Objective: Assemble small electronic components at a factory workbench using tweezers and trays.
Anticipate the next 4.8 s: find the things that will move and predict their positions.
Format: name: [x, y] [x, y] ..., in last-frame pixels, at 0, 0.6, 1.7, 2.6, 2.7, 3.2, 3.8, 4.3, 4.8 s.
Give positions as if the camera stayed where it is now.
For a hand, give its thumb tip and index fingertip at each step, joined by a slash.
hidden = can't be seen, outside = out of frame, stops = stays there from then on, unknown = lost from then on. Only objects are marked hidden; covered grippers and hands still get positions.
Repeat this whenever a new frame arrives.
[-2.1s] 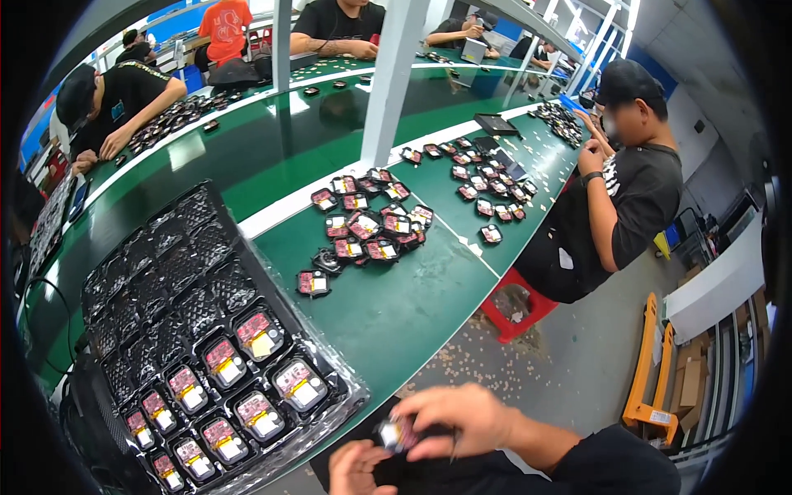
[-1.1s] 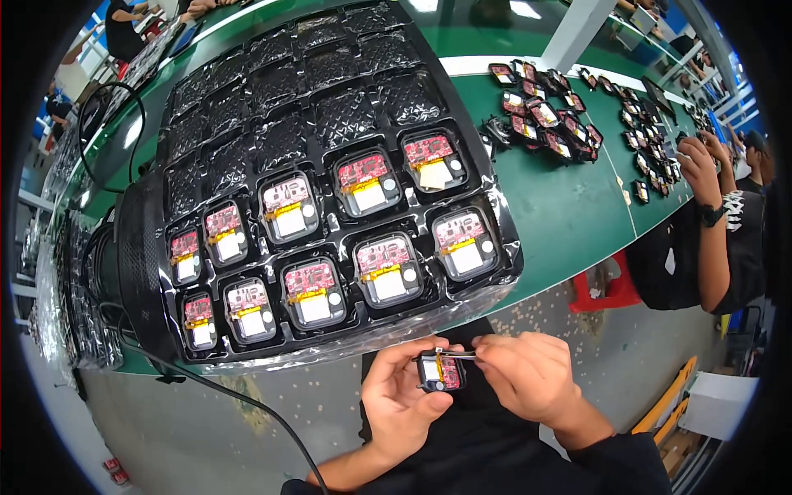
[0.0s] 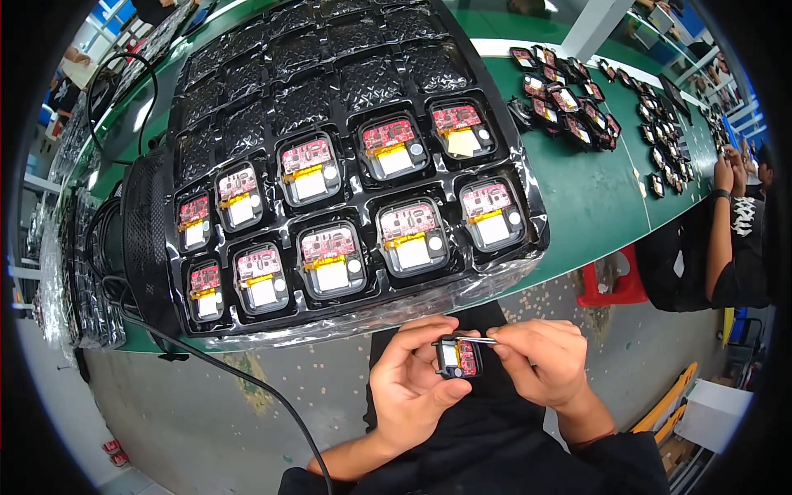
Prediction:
metal tweezers: [479, 340] [471, 342] [583, 148] [583, 312] [581, 319] [547, 433] [495, 344] stops
black watch case with red circuit board: [458, 358] [449, 359] [197, 259] [195, 150] stops
black watch case with red circuit board: hidden hidden hidden [569, 204] [573, 217] [499, 395] [475, 357] stops
left hand: [469, 391]/[444, 326] [459, 391]/[432, 326] [252, 274]/[192, 286] [356, 378]/[313, 341] [406, 411]/[368, 386] [479, 409]/[503, 356] [467, 388]/[464, 324] [466, 386]/[467, 326] [470, 392]/[469, 327]
right hand: [495, 345]/[496, 334] [493, 344]/[488, 331] [577, 159]/[590, 132] [564, 236]/[587, 214] [562, 249]/[589, 223] [498, 421]/[526, 392] [508, 344]/[514, 336] [503, 349]/[509, 339] [507, 351]/[513, 341]

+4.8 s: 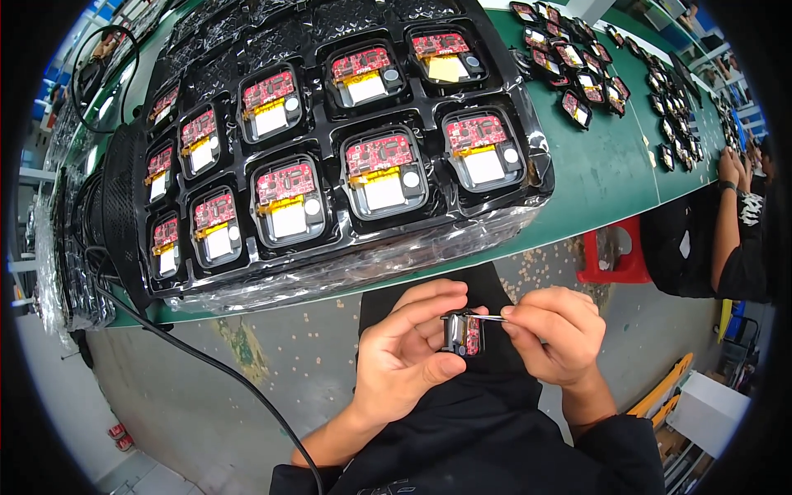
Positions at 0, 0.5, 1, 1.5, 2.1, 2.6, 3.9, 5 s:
metal tweezers: [489, 318] [485, 314] [484, 319] [505, 313] [503, 312] [593, 141] [582, 161] [584, 161]
black watch case with red circuit board: [463, 333] [465, 330] [464, 335] [466, 342] [438, 345] [290, 384] [220, 74] [225, 81]
black watch case with red circuit board: [575, 109] [575, 109] [575, 109] [575, 109] [575, 109] [575, 109] [579, 127] [578, 126]
left hand: [458, 368]/[461, 293] [462, 361]/[458, 290] [462, 364]/[456, 291] [456, 374]/[466, 303] [434, 347]/[456, 317] [295, 388]/[303, 342] [228, 80]/[225, 46] [219, 102]/[231, 54]
right hand: [502, 322]/[509, 311] [500, 318]/[502, 308] [501, 318]/[501, 313] [509, 317]/[515, 303] [500, 316]/[507, 300] [583, 143]/[598, 125] [571, 151]/[589, 151] [568, 148]/[590, 148]

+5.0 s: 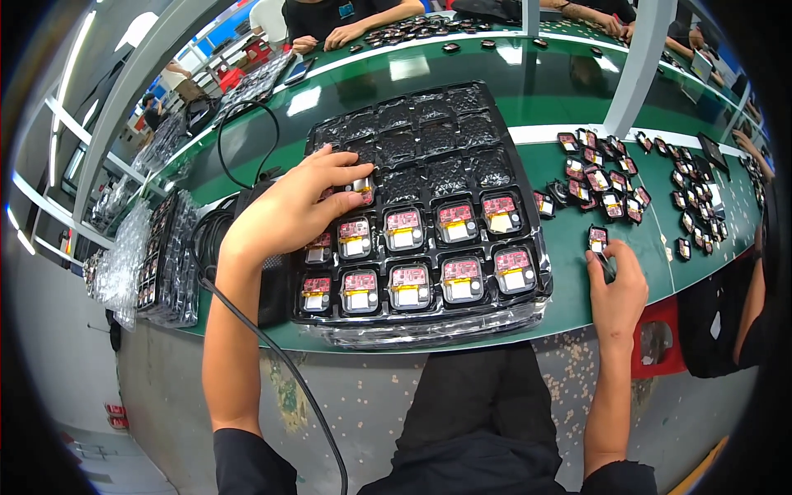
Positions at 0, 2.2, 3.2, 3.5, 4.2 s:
metal tweezers: [606, 265] [594, 270] [558, 431] [519, 451] [502, 390]
black watch case with red circuit board: [598, 239] [585, 247] [525, 394] [481, 424] [476, 394]
left hand: [356, 204]/[364, 169] [396, 233]/[351, 176] [477, 373]/[523, 363] [455, 415]/[509, 408] [482, 426]/[481, 371]
right hand: [594, 255]/[611, 254] [577, 264]/[600, 262] [515, 424]/[553, 395] [500, 438]/[505, 414] [510, 396]/[515, 383]

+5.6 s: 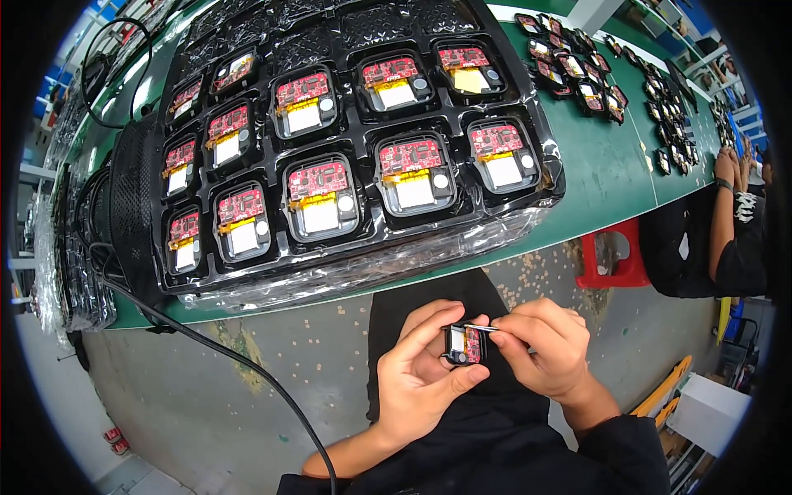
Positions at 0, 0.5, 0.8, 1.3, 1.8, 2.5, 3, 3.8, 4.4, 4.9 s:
metal tweezers: [483, 328] [495, 334] [577, 154] hidden hidden [565, 174] [517, 395] [483, 329] [470, 323] [476, 312]
black watch case with red circuit board: [465, 345] [456, 372] [379, 387] [143, 88] [204, 51] [196, 53] stops
black watch case with red circuit board: [517, 78] [517, 78] [517, 78] [539, 126] [539, 128] [562, 140] [484, 377] [449, 343] [456, 339] [450, 331]
left hand: [483, 374]/[462, 307] [477, 402]/[451, 342] [438, 416]/[343, 364] [169, 79]/[151, 57] [209, 58]/[209, 53] [227, 138]/[234, 71] [440, 336]/[490, 345] [454, 374]/[435, 307] [463, 368]/[444, 312] [456, 356]/[437, 303]
right hand: [490, 333]/[501, 324] [510, 326]/[518, 317] [561, 157]/[572, 130] [521, 155]/[542, 133] [523, 157]/[543, 138] [537, 162]/[565, 153] [500, 371]/[513, 357] [483, 342]/[490, 320] [481, 329]/[489, 323] [481, 320]/[491, 312]

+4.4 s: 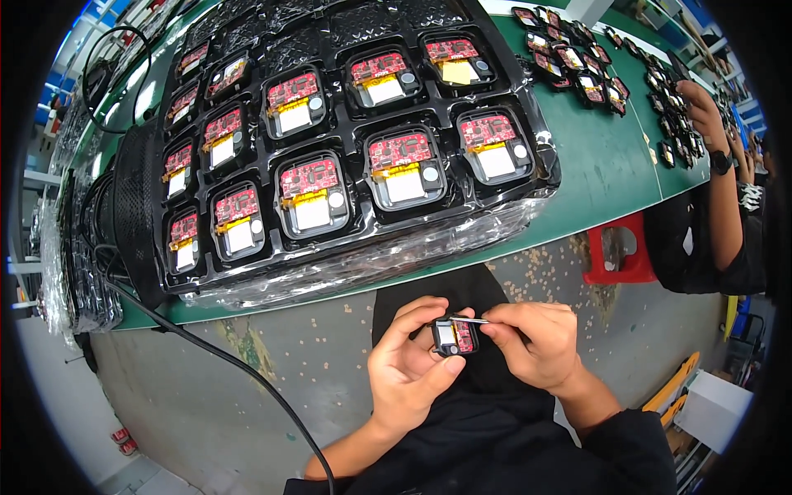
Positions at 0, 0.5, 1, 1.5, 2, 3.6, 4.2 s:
metal tweezers: [471, 321] [477, 309] [471, 318] [473, 321] hidden [618, 188] hidden
black watch case with red circuit board: [455, 337] [450, 328] [454, 333] [454, 337] [448, 361] [290, 40] [290, 40]
black watch case with red circuit board: [590, 90] [590, 90] [590, 90] [590, 90] [590, 90] [594, 143] [475, 351]
left hand: [464, 365]/[444, 309] [457, 353]/[438, 300] [456, 356]/[441, 303] [457, 359]/[444, 306] [456, 389]/[432, 330] [457, 366]/[499, 385] [478, 380]/[461, 303]
right hand: [482, 326]/[490, 320] [483, 317]/[493, 309] [484, 320]/[490, 313] [484, 324]/[489, 317] [522, 288]/[533, 278] [583, 171]/[605, 151] [477, 374]/[515, 328]

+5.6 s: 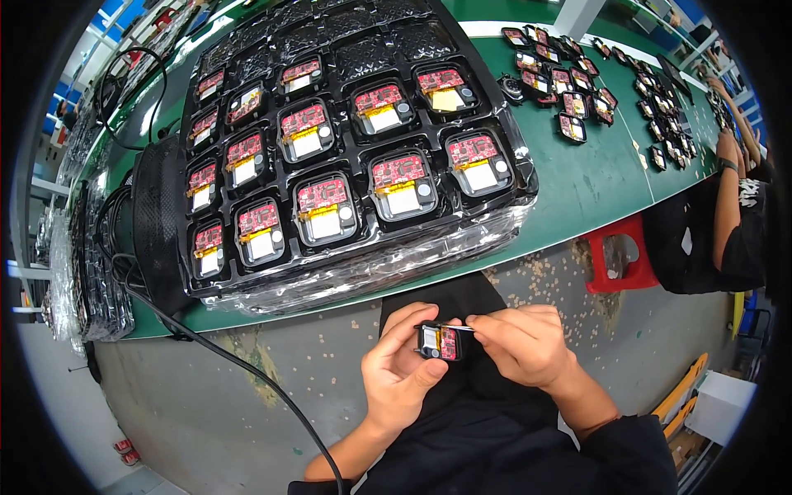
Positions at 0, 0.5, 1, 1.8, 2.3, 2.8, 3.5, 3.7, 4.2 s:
metal tweezers: [462, 328] [462, 335] [592, 155] [593, 173] [593, 183] [545, 399] [467, 323] stops
black watch case with red circuit board: [442, 342] [451, 350] [394, 361] [252, 66] stops
black watch case with red circuit board: [572, 127] [572, 127] [572, 127] [568, 153] [577, 156] [481, 369] [449, 334] stops
left hand: [448, 365]/[433, 308] [462, 372]/[441, 312] [430, 408]/[365, 353] [248, 78]/[254, 69] [405, 299]/[417, 283] [431, 351]/[489, 328] [441, 356]/[439, 308] stops
right hand: [476, 331]/[474, 320] [482, 337]/[475, 324] [580, 163]/[592, 144] [558, 160]/[580, 156] [578, 177]/[603, 150] [487, 385]/[497, 346] [485, 331]/[483, 316] stops

